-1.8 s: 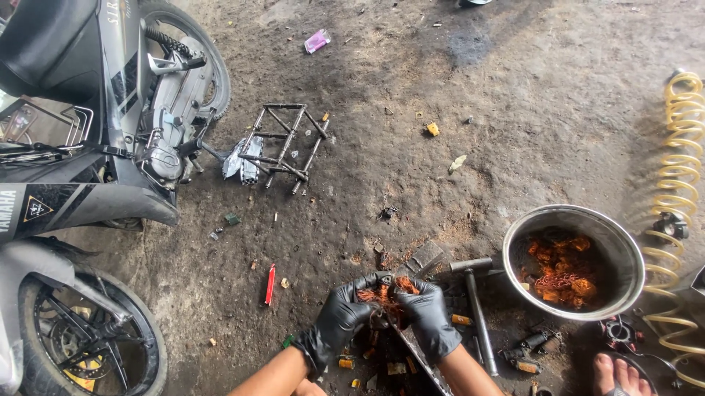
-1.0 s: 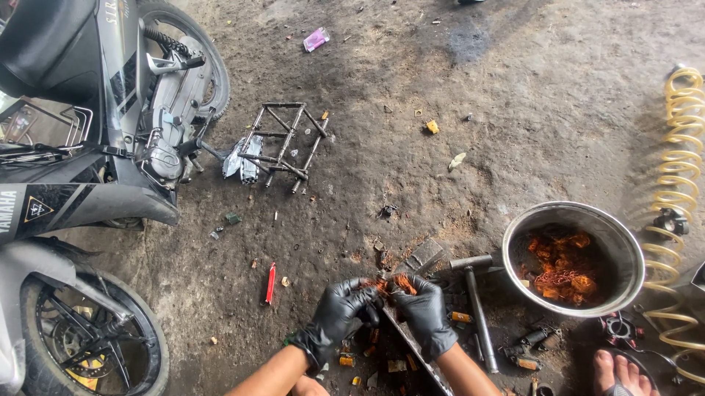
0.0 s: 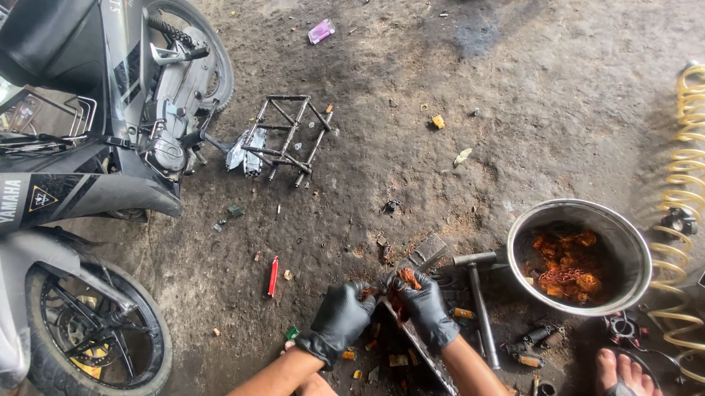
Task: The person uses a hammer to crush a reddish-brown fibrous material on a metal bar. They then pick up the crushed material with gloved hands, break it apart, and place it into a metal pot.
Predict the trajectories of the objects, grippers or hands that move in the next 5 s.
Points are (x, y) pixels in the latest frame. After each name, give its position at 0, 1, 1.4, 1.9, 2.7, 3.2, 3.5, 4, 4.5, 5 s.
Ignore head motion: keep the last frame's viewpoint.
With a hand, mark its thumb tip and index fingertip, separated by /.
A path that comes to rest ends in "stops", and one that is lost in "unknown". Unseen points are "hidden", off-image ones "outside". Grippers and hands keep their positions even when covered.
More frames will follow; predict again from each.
small metal core with frayed copper windings: (380, 295) (380, 286) (386, 290) (395, 303) (398, 303) (398, 310) (400, 306) (401, 301) (397, 290) (396, 281)
clump of copper wire: (409, 278) (412, 281) (414, 277) (419, 284) (423, 281) (416, 283) (425, 281) (427, 282) (417, 280) (432, 279)
left hand: (373, 296)/(368, 295) (370, 287)/(375, 276) (380, 292)/(380, 285) (381, 305)/(381, 298) (381, 294)/(395, 284) (380, 306)/(382, 294) (386, 308)/(391, 294) (392, 304)/(397, 299) (380, 282)/(382, 275) (387, 283)/(391, 279)
right hand: (394, 283)/(390, 285) (393, 281)/(388, 281) (394, 282)/(387, 277) (398, 290)/(392, 280) (407, 286)/(401, 281) (398, 293)/(391, 288) (408, 285)/(399, 276) (405, 286)/(400, 274) (428, 271)/(408, 270) (446, 257)/(430, 283)

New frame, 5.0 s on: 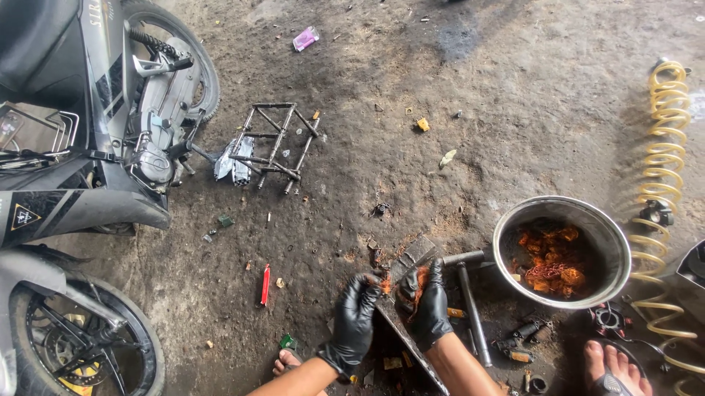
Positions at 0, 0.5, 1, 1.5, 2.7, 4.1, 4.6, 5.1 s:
small metal core with frayed copper windings: (384, 285) (411, 251) (379, 243) (385, 242) (358, 246) (412, 258) (415, 274) (412, 266)
clump of copper wire: (421, 280) (418, 274) (399, 277) (421, 285) hidden hidden hidden hidden
left hand: (376, 287)/(380, 282) (404, 259)/(409, 255) (374, 246)/(385, 251) (382, 251)/(384, 247) (356, 259)/(351, 250) (403, 260)/(405, 251) (411, 282)/(412, 266) (410, 268)/(407, 259)
right hand: (434, 259)/(419, 285) (429, 258)/(406, 253) (430, 257)/(390, 255) (430, 252)/(423, 264) (455, 256)/(442, 280) (426, 257)/(419, 242) (424, 261)/(415, 253) (423, 256)/(420, 247)

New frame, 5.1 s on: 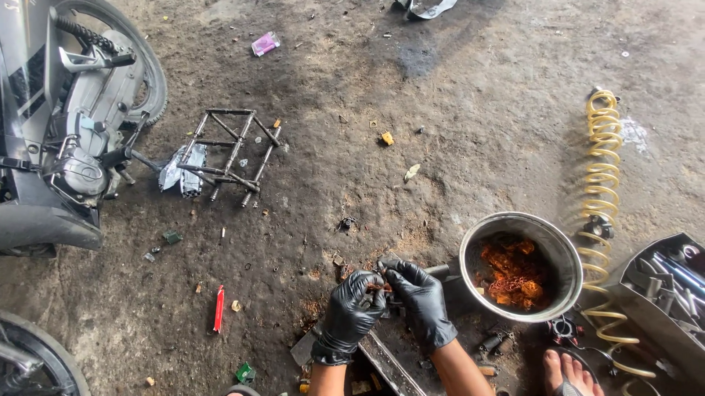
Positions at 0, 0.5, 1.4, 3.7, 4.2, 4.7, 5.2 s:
small metal core with frayed copper windings: (380, 285) (370, 266) (268, 263) (386, 284) (382, 274) (390, 278) (397, 284)
red-handled pliers: hidden hidden hidden hidden (447, 305) (431, 319) (428, 317)
left hand: (380, 288)/(377, 280) (362, 270)/(358, 250) (267, 269)/(265, 258) (398, 292)/(387, 270) (378, 280)/(376, 266) (384, 279)/(385, 271) (391, 285)/(391, 277)
right hand: (391, 273)/(386, 264) (389, 275)/(384, 265) (467, 225)/(460, 213) unknown

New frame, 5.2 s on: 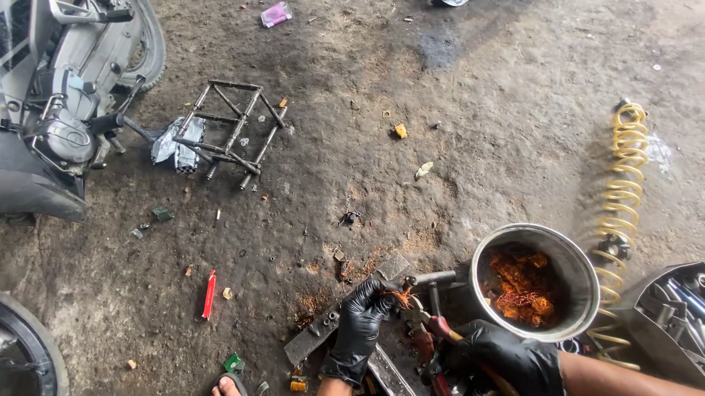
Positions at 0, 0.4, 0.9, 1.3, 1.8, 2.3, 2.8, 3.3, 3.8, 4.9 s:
red-handled pliers: (431, 333) (433, 334) (434, 335) (433, 334) (438, 337) (446, 340) (445, 345) (438, 333) (432, 328) (438, 338)
left hand: (395, 296)/(396, 287) (396, 293)/(399, 291) (399, 294)/(399, 290) (399, 295)/(401, 290) (403, 296)/(402, 290) (406, 303)/(404, 295) (408, 309)/(405, 300) (395, 301)/(396, 293) (387, 300)/(391, 292) (401, 300)/(399, 292)
right hand: (451, 353)/(458, 368) (465, 358)/(470, 371) (451, 357)/(458, 372) (439, 346)/(442, 360) (442, 358)/(443, 357) (447, 340)/(447, 360) (455, 356)/(453, 357) (448, 351)/(454, 349) (434, 341)/(429, 336) (439, 349)/(442, 365)

